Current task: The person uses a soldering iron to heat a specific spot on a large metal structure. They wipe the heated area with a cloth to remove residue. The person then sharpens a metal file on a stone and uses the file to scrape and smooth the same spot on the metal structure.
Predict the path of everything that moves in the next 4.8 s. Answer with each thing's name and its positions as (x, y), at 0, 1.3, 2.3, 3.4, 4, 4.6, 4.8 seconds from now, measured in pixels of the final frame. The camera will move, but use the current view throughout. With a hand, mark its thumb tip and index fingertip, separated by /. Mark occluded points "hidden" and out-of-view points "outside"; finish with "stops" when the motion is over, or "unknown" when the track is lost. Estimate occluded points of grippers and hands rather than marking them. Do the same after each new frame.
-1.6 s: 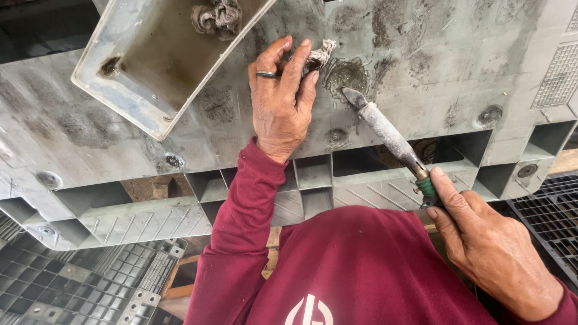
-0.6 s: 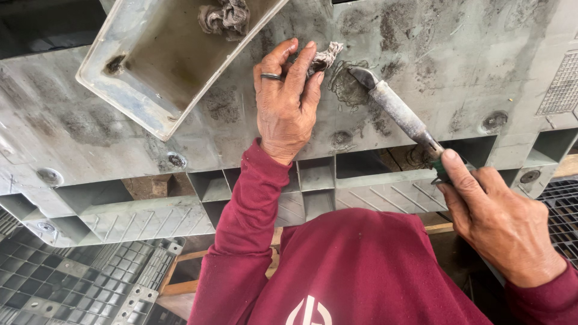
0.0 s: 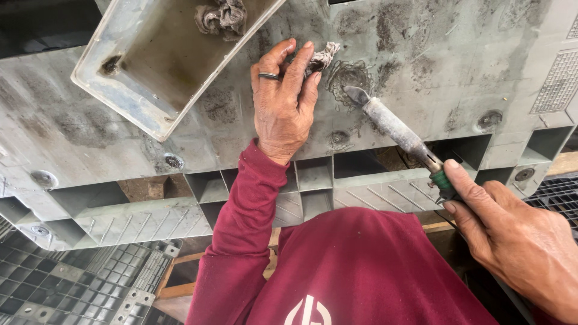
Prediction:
soldering iron with green and black handle: (421, 152) (425, 146) (419, 155) (411, 140) (444, 151) (446, 156) (443, 170)
small crumpled grey cloth: (322, 57) (322, 56) (322, 56) (326, 55) (357, 60) (371, 87) (345, 136)
left hand: (318, 77)/(312, 46) (317, 76)/(311, 45) (317, 76)/(311, 45) (318, 76)/(313, 51) (350, 78)/(348, 62) (353, 105)/(362, 92) (323, 140)/(334, 127)
right hand: (447, 209)/(453, 160) (450, 200)/(456, 155) (449, 215)/(454, 165) (425, 192)/(436, 152) (444, 201)/(465, 169) (450, 207)/(467, 172) (457, 220)/(471, 185)

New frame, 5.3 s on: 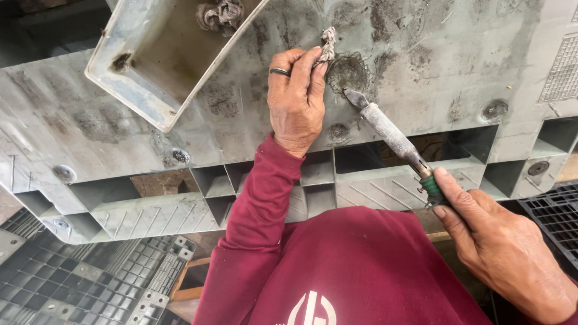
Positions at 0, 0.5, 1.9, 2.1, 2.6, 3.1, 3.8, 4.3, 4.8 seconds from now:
soldering iron with green and black handle: (411, 157) (418, 153) (414, 135) (404, 150) (397, 137) (393, 137) (397, 149) (416, 148) (406, 153)
right hand: (442, 213)/(440, 167) (442, 213)/(447, 165) (440, 195)/(439, 148) (433, 201)/(431, 156) (420, 188)/(419, 143) (415, 184)/(417, 141) (416, 202)/(419, 157) (440, 206)/(440, 161) (433, 211)/(432, 163)

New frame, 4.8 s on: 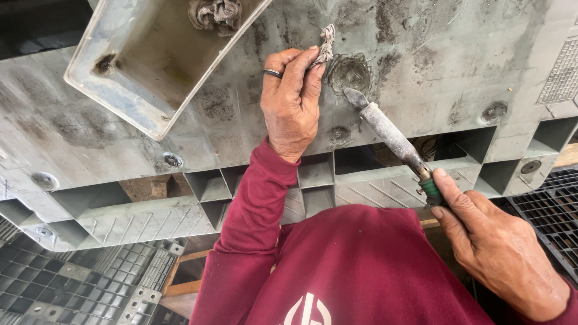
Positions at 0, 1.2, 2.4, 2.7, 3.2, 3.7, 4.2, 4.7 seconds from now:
soldering iron with green and black handle: (410, 158) (435, 128) (421, 129) (417, 145) (423, 133) (417, 157) (428, 146) (445, 117)
right hand: (437, 217)/(437, 169) (467, 183)/(468, 137) (450, 179)/(450, 135) (448, 192)/(443, 145) (446, 185)/(447, 141) (449, 210)/(447, 163) (457, 202)/(462, 155) (480, 164)/(478, 120)

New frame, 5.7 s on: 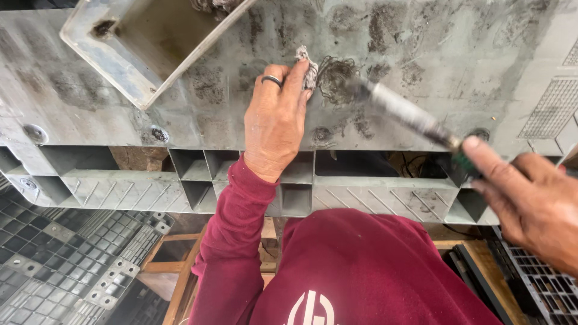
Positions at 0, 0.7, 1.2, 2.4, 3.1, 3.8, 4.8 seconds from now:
soldering iron with green and black handle: (437, 134) (434, 142) (423, 139) (414, 155) (437, 118) (435, 136) (434, 161)
small crumpled grey cloth: (308, 69) (308, 80) (304, 78) (304, 79) (304, 76) (335, 60) (357, 100)
left hand: (306, 95)/(305, 63) (310, 97)/(306, 69) (308, 95)/(303, 67) (309, 95)/(302, 69) (308, 93)/(300, 66) (332, 82)/(333, 56) (347, 100)/(357, 84)
right hand: (474, 193)/(468, 145) (470, 196)/(462, 148) (455, 190)/(452, 146) (448, 208)/(445, 160) (464, 169)/(464, 125) (445, 190)/(456, 150) (430, 213)/(448, 179)

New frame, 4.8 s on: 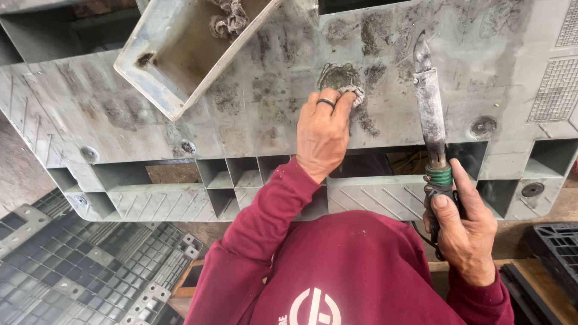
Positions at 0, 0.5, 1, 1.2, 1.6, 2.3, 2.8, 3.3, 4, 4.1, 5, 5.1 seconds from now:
soldering iron with green and black handle: (435, 146) (429, 152) (408, 155) (409, 143) (412, 137) (424, 161) (456, 148) outside outside outside outside outside
small crumpled grey cloth: (353, 95) (354, 70) (272, 77) (278, 63) (275, 60) (273, 57) (352, 80) (266, 114) (284, 109) stops
left hand: (344, 96)/(351, 80) (344, 82)/(349, 69) (278, 95)/(270, 79) (285, 78)/(263, 51) (294, 83)/(264, 54) (301, 96)/(291, 70) (359, 104)/(360, 91) (300, 110)/(268, 100) outside outside outside outside
right hand: (438, 197)/(452, 162) (433, 200)/(448, 166) (425, 206)/(429, 163) (426, 196)/(427, 152) (424, 185)/(429, 141) (423, 211)/(440, 174) (475, 209)/(483, 166) outside outside outside outside outside

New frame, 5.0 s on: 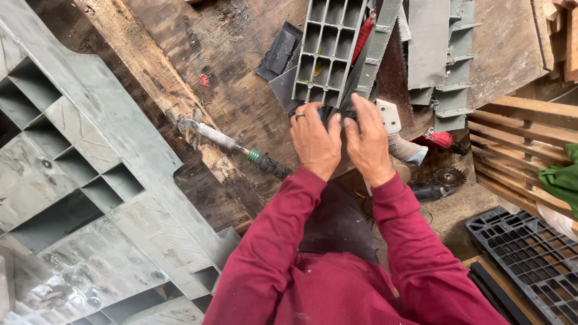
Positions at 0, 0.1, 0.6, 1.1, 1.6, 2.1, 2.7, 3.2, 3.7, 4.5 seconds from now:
metal file with red handle: (365, 32) (365, 32) (363, 25) (347, 53) (305, 216) (251, 280) (201, 316) (218, 304) outside outside
grey plastic grid offcut: (329, 50) (329, 49) (312, 26) (308, 48) (308, 48) (308, 48) (308, 48) (308, 48) hidden hidden
long grey ribbed plastic strip: (375, 50) (375, 50) (381, 35) (389, 41) (379, 72) (379, 72) (379, 72) (379, 72) (379, 72) hidden
left hand: (337, 116)/(317, 100) (338, 107)/(314, 91) (357, 66)/(344, 48) (334, 103)/(328, 111) (305, 246)/(313, 241) (261, 299)/(269, 294) (216, 316)/(228, 308) (190, 324)/(189, 301) outside/(152, 322) outside
right hand: (349, 120)/(355, 93) (347, 114)/(350, 86) (356, 87)/(356, 63) (375, 69)/(355, 63) (320, 156)/(295, 152) (259, 253)/(241, 248) outside/(178, 303) (210, 305)/(215, 303) outside outside

